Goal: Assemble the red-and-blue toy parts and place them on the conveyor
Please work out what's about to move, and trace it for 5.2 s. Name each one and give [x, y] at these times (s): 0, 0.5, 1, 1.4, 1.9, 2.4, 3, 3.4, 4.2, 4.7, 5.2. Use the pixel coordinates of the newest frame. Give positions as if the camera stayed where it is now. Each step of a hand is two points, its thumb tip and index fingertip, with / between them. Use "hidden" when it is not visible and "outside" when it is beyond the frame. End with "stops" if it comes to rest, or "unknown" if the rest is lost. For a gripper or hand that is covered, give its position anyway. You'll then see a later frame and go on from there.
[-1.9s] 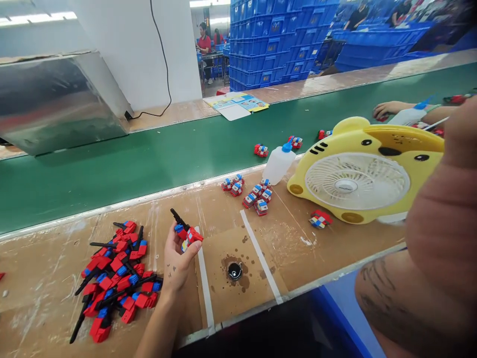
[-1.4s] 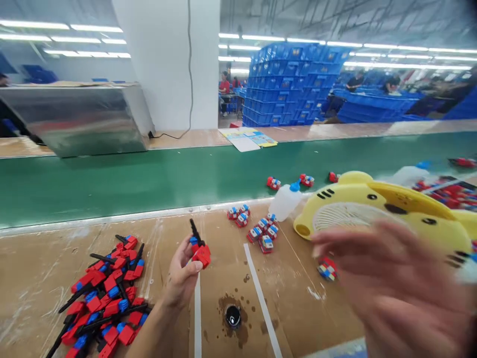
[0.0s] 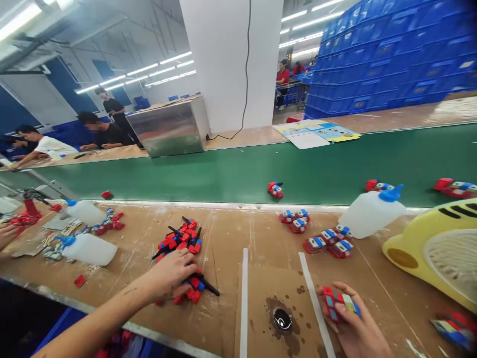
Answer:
red toy robot torso: [339, 304] [329, 310] [345, 318] [367, 327] [385, 335] [335, 308] [287, 209] [301, 204] [343, 190] stops
red-and-blue toy arm with black gun: [198, 283] [210, 280] [232, 283] [306, 339] [323, 339] [307, 290] [313, 199] [284, 178] [335, 186] stops
red toy robot torso: [315, 244] [315, 244] [315, 244] [315, 244] [315, 244] [315, 244] [318, 242] [303, 254] [316, 289] [322, 311] [338, 325]
red-and-blue toy arm with black gun: hidden hidden hidden hidden hidden hidden hidden hidden [194, 233] [235, 239] [284, 336]
left hand: [191, 281]/[199, 272] [208, 276]/[213, 278] [209, 272]/[219, 271] [268, 318]/[293, 323] [291, 333]/[310, 330] [292, 296]/[288, 274] [279, 211]/[268, 199] [272, 183]/[267, 181] [204, 220]/[200, 219] [240, 245]/[242, 239] [284, 337]/[311, 351]
right hand: [342, 298]/[335, 284] [341, 319]/[325, 286] [345, 339]/[334, 290] [373, 340]/[351, 303] [368, 348]/[349, 304] [313, 320]/[313, 283] [308, 243]/[314, 227] [311, 254]/[307, 249] [330, 290]/[312, 276] [361, 340]/[329, 293] outside/[346, 309]

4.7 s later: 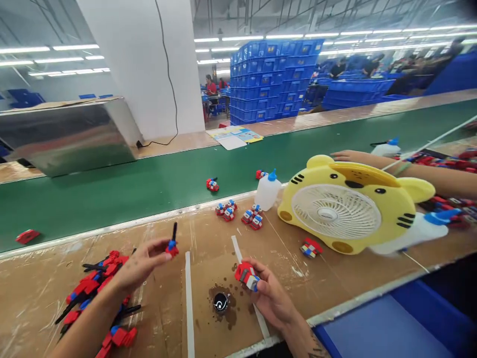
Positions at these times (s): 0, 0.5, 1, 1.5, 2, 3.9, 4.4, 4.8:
red toy robot torso: [247, 276] [258, 281] [243, 271] [237, 266] [237, 267] [218, 187] stops
red-and-blue toy arm with black gun: [172, 248] [222, 315] [215, 280] [214, 268] [216, 260] [214, 184] stops
red toy robot torso: [256, 223] [256, 223] [256, 223] [256, 223] [256, 223] hidden [252, 285] [269, 276]
red-and-blue toy arm with black gun: hidden hidden hidden hidden hidden [136, 268] [195, 284] [225, 304]
left hand: [173, 253]/[177, 245] [217, 317]/[237, 315] [216, 290]/[214, 269] [215, 277]/[214, 257] [217, 270]/[218, 255] [131, 281]/[135, 271] [192, 292]/[198, 270] [222, 320]/[232, 319]
right hand: [259, 285]/[245, 260] [270, 295]/[256, 267] [253, 279]/[245, 258] [242, 271]/[238, 254] [229, 279]/[236, 256] unknown

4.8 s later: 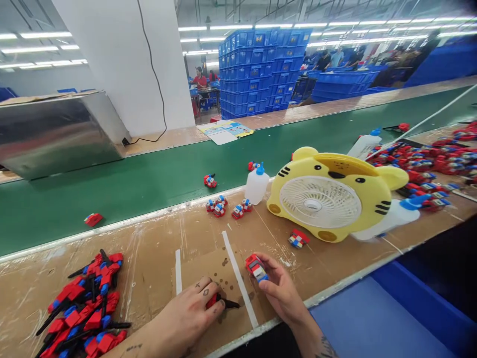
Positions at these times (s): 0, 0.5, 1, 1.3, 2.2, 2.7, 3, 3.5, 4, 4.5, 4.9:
red toy robot torso: [256, 270] [260, 280] [253, 281] [249, 283] [253, 277] [250, 276] [245, 280] [227, 287] [215, 267] [207, 208] [204, 185]
red-and-blue toy arm with black gun: [214, 300] [168, 274] [181, 294] [184, 300] [204, 313] [213, 313] [205, 297] [212, 281] [204, 251] [196, 176] [201, 182]
left hand: [211, 316]/[221, 314] [162, 273]/[173, 262] [169, 301]/[181, 281] [169, 306]/[185, 281] [197, 310]/[220, 312] [210, 312]/[217, 317] [203, 301]/[213, 287] [209, 287]/[213, 268] [221, 269]/[204, 241] [202, 182]/[197, 178] [203, 185]/[197, 178]
right hand: [261, 282]/[256, 255] [272, 306]/[258, 263] [259, 304]/[247, 265] [255, 301]/[245, 267] [256, 288]/[250, 263] [253, 288]/[247, 263] [244, 295]/[244, 263] [224, 305]/[219, 271] [216, 273]/[217, 248] [233, 244]/[233, 231] [201, 211]/[199, 211]

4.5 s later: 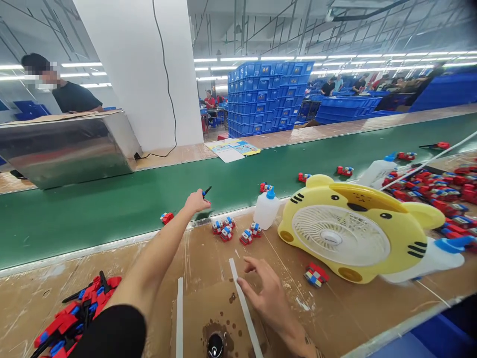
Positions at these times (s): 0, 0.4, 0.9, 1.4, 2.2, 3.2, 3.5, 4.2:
red toy robot torso: [205, 233] [200, 201] [247, 200] stops
red-and-blue toy arm with black gun: [203, 194] [195, 197] [244, 196] stops
red toy robot torso: [167, 218] [167, 218] [170, 221] [213, 286] [250, 327] [262, 323] [249, 313] [225, 342]
red-and-blue toy arm with black gun: hidden hidden [88, 291] [117, 280] [163, 323] outside [193, 331] [204, 334]
left hand: [210, 202]/[205, 198] [211, 205]/[204, 197] [113, 294]/[111, 290] [128, 276]/[133, 261] [159, 314]/[170, 300] outside/[222, 346] [187, 331]/[191, 303] [208, 326]/[215, 307]
right hand: [243, 278]/[243, 263] [209, 236]/[206, 235] [176, 223]/[171, 225] [214, 294]/[212, 269] [247, 336]/[248, 299] [257, 337]/[256, 296] [249, 321]/[245, 291] [234, 355]/[223, 325]

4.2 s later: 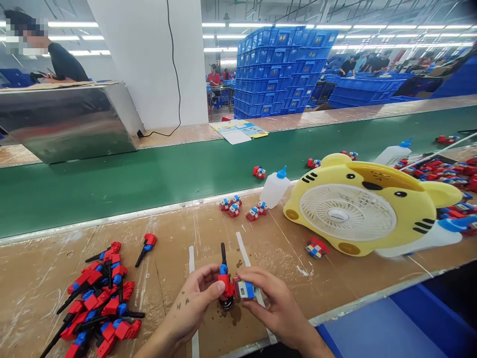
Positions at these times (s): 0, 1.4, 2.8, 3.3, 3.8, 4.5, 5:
red toy robot torso: [244, 289] [211, 187] [255, 174] stops
red-and-blue toy arm with black gun: [225, 283] [207, 183] [251, 172] stops
red-and-blue toy arm with black gun: [148, 243] [148, 243] [195, 283] [235, 310] [225, 284] [206, 237] [205, 174]
red toy robot torso: [233, 210] [235, 218] [260, 281] [268, 287] [256, 284] [215, 252] hidden
left hand: [223, 280]/[227, 267] [214, 188]/[206, 181] [187, 286]/[195, 278] [224, 314]/[244, 311] [217, 295]/[219, 271] [225, 256]/[208, 235] [211, 183]/[206, 179]
right hand: [245, 303]/[236, 280] [233, 220]/[232, 210] [271, 285]/[256, 264] [273, 288]/[265, 272] [261, 300]/[253, 267] [220, 264]/[221, 240] [252, 216]/[253, 213]

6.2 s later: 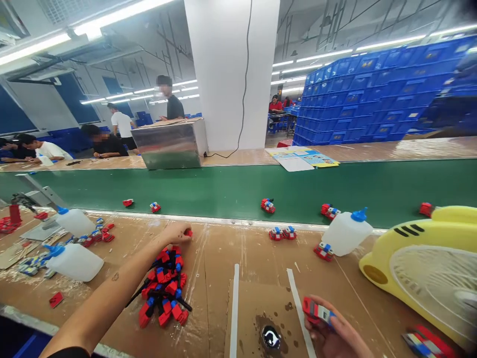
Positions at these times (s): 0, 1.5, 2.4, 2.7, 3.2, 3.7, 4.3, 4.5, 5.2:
red toy robot torso: [317, 311] [341, 342] [357, 345] [322, 325] [293, 294] [279, 244] [267, 203] stops
red-and-blue toy arm with black gun: [187, 233] [301, 294] [333, 336] [338, 297] [312, 268] [283, 195] [262, 198] stops
red toy robot torso: [155, 207] [155, 207] [155, 207] [155, 207] [155, 207] [155, 207] [155, 207] [155, 207] [243, 232]
red-and-blue toy arm with black gun: hidden hidden hidden hidden hidden hidden hidden [175, 252] [198, 269]
left hand: [192, 239]/[191, 238] [235, 283]/[237, 272] [271, 345]/[289, 347] [275, 316]/[276, 295] [287, 308]/[272, 268] [280, 207]/[273, 200] [222, 232]/[224, 221] [181, 250]/[184, 245] [197, 260]/[199, 258]
right hand: [326, 313]/[309, 298] outside/[325, 323] outside/[335, 323] [309, 356]/[306, 309] [282, 307]/[284, 278] [318, 256]/[317, 246] [264, 234]/[262, 232] [216, 216]/[210, 211] [250, 238]/[246, 232]

